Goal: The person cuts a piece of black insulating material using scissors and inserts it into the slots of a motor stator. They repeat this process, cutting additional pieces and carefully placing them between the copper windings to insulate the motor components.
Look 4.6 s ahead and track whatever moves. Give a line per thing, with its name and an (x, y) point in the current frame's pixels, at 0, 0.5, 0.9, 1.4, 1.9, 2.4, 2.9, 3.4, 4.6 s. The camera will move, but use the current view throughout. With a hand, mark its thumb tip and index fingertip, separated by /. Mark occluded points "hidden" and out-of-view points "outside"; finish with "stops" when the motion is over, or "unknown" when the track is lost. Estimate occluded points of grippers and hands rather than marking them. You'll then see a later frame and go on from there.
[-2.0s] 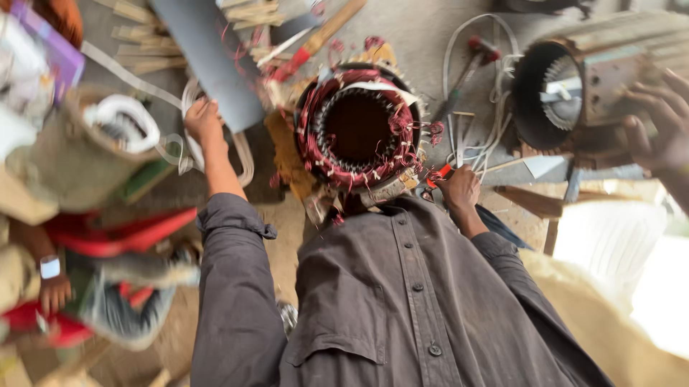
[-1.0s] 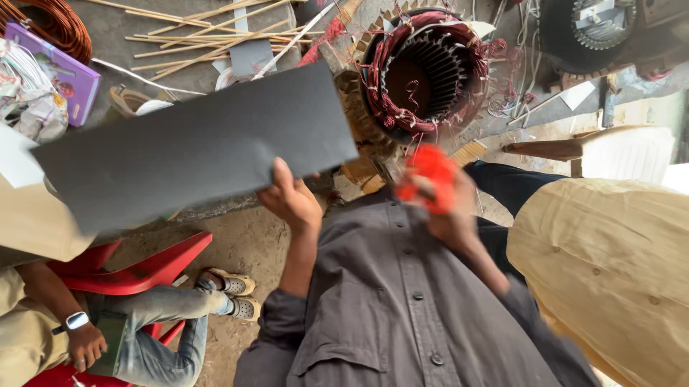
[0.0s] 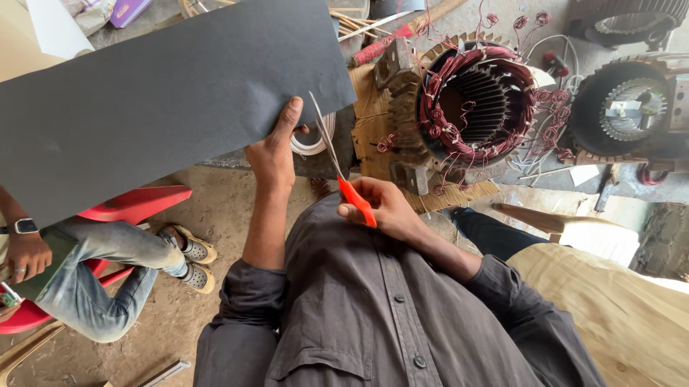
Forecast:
large black insulating sheet: (162, 108) (176, 108) (187, 110) (191, 109) (198, 116) (203, 110) (192, 106) (284, 48) (358, 61)
orange-handled scissors: (340, 175) (342, 166) (348, 167) (349, 163) (356, 154) (357, 144) (347, 129) (500, 161) (543, 162)
left hand: (293, 102)/(282, 94) (308, 103)/(293, 93) (314, 106)/(306, 102) (321, 108)/(315, 104) (338, 116)/(337, 116) (342, 123)/(338, 130) (333, 136)/(327, 134) (324, 54)/(317, 56) (348, 118)/(346, 112)
right hand: (341, 211)/(340, 196) (340, 195)/(340, 189) (344, 196)/(348, 193) (343, 193)/(351, 192) (348, 183)/(355, 183) (348, 174)/(355, 175) (338, 150)/(343, 158) (482, 168)/(481, 167) (521, 176)/(518, 182)

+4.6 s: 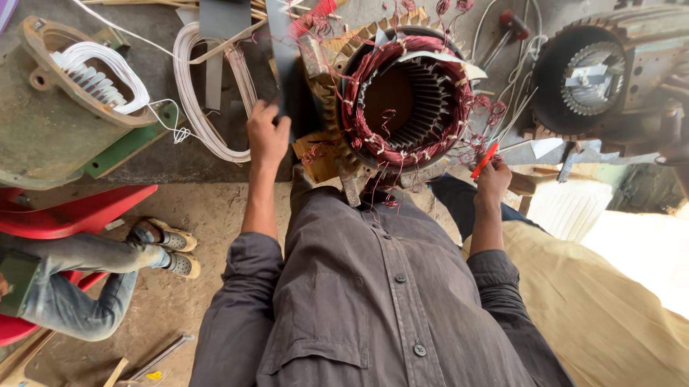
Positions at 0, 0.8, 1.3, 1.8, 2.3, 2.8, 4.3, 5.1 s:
large black insulating sheet: (282, 48) (265, 64) (266, 54) stops
orange-handled scissors: (495, 145) (486, 138) (464, 150) stops
cut strip of black insulation: (303, 105) hidden hidden (306, 112) (303, 116) (267, 163) (424, 68) (428, 55)
wooden-handled tool with red tape: (319, 13) (319, 13) (319, 13) (341, 11) outside (330, 24) stops
white insulation paper piece: (452, 62) (452, 62) (452, 62) (452, 62) (452, 62) (452, 62) (437, 57) hidden
left hand: (282, 116)/(279, 109) (312, 96)/(308, 101) (325, 106)/(307, 111) (315, 134)/(300, 129) (306, 126)/(290, 115) (284, 179)/(277, 190) (410, 82)/(409, 58) (415, 48)/(411, 51)
right hand: (482, 152)/(480, 158) (480, 140)/(489, 140) (566, 87)/(556, 93) (381, 11)/outside outside outside (448, 77)/(445, 66) (443, 76)/(445, 61)

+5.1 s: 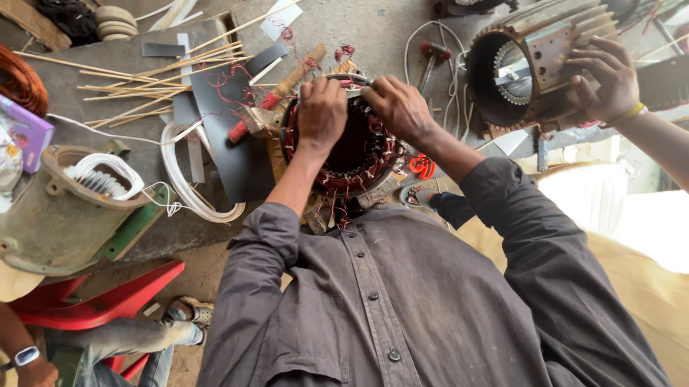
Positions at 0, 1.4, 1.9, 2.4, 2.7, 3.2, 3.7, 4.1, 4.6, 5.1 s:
left hand: (342, 91)/(340, 95) (340, 97)/(336, 104) (332, 100)/(333, 104) (328, 103)/(326, 104) (321, 104)/(323, 111) (333, 101)/(325, 107) (338, 96)/(333, 102) (348, 101)/(353, 95) (321, 110)/(320, 108) (332, 102)/(331, 96)
right hand: (372, 107)/(369, 95) (378, 100)/(376, 98) (370, 96)/(374, 99) (377, 97)/(378, 104) (373, 101)/(374, 106) (372, 101)/(367, 98) (367, 100)/(370, 100) (375, 104)/(365, 94) (380, 99)/(383, 108) (380, 115)/(378, 112)

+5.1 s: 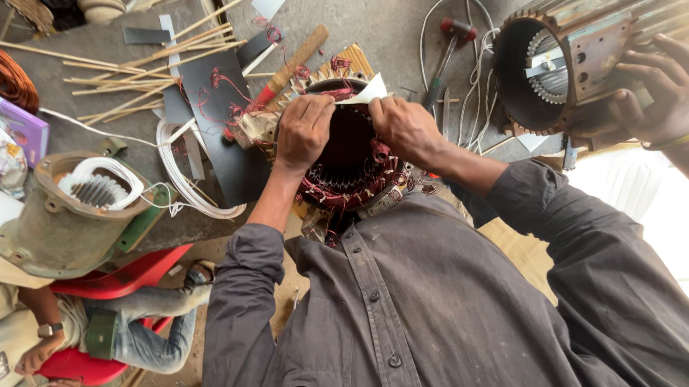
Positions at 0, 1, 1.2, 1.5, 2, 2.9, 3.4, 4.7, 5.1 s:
white insulation paper piece: (367, 91) (365, 98) (367, 95) (369, 94) (344, 97) (337, 100) (342, 99) (418, 74) (418, 74)
left hand: (331, 107)/(330, 102) (316, 102)/(322, 89) (320, 100)/(324, 86) (322, 97)/(326, 88) (330, 114)/(330, 104) (359, 123)/(344, 102) (355, 118)/(347, 99) (339, 104)/(337, 111) (338, 104)/(341, 102)
right hand: (386, 116)/(384, 112) (386, 118)/(390, 120) (386, 113)/(397, 122) (391, 112)/(391, 113) (358, 102)/(366, 83) (363, 87)/(389, 91) (366, 84)/(394, 90) (391, 116)/(376, 109) (385, 113)/(374, 105)

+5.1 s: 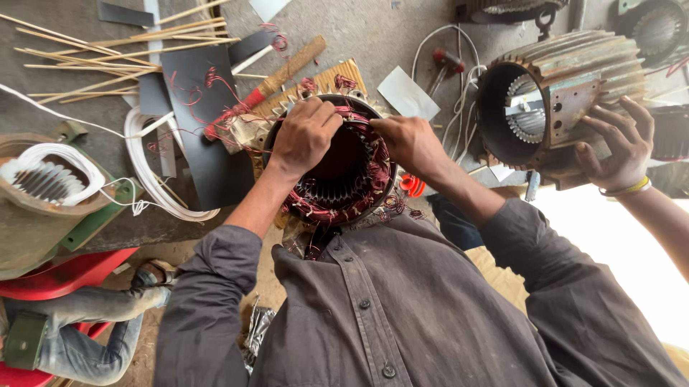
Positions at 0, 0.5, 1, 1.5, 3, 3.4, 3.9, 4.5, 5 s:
white insulation paper piece: (408, 95) (408, 95) (408, 95) (408, 95) (390, 92) (413, 109) (401, 168) (382, 144) (378, 141)
left hand: (334, 119)/(337, 117) (323, 112)/(328, 108) (349, 132)/(352, 111) (376, 96)/(380, 75) (366, 190)/(384, 187) (357, 170)/(380, 161) (366, 118)/(364, 119) (359, 133)/(370, 123) (364, 118)/(363, 124)
right hand: (378, 132)/(368, 124) (381, 141)/(381, 130) (399, 157)/(398, 136) (393, 173)/(395, 167) (386, 103)/(407, 62) (413, 99)/(418, 91) (402, 163)/(399, 150) (401, 151)/(391, 140) (394, 151)/(394, 154)

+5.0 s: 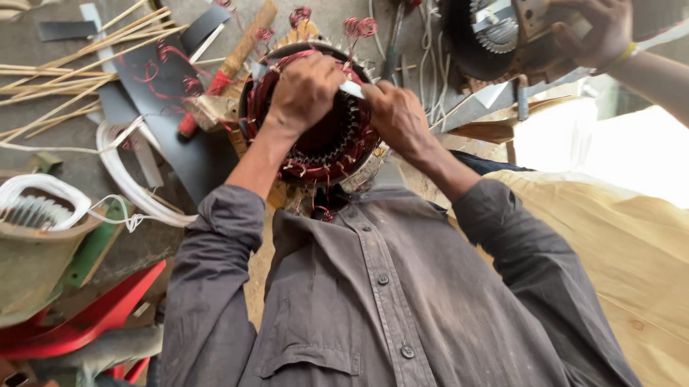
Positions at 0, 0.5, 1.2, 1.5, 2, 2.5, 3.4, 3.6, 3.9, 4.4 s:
white insulation paper piece: (353, 89) (348, 87) (336, 78) (357, 89) (354, 90) (342, 88) stops
left hand: (333, 69)/(334, 76) (325, 71)/(330, 74) (307, 64)/(308, 70) (340, 79)/(340, 82) (338, 79)/(339, 81) (330, 76)/(340, 71) (325, 68)/(332, 69) (327, 65)/(327, 70) (324, 85)/(320, 75) (327, 62)/(323, 70)
right hand: (372, 93)/(373, 97) (369, 96)/(375, 101) (362, 79)/(366, 93) (372, 97)/(376, 105) (379, 103)/(378, 103) (372, 101)/(362, 93) (367, 117)/(367, 101) (367, 114)/(367, 99) (371, 111)/(373, 111) (368, 108)/(371, 106)

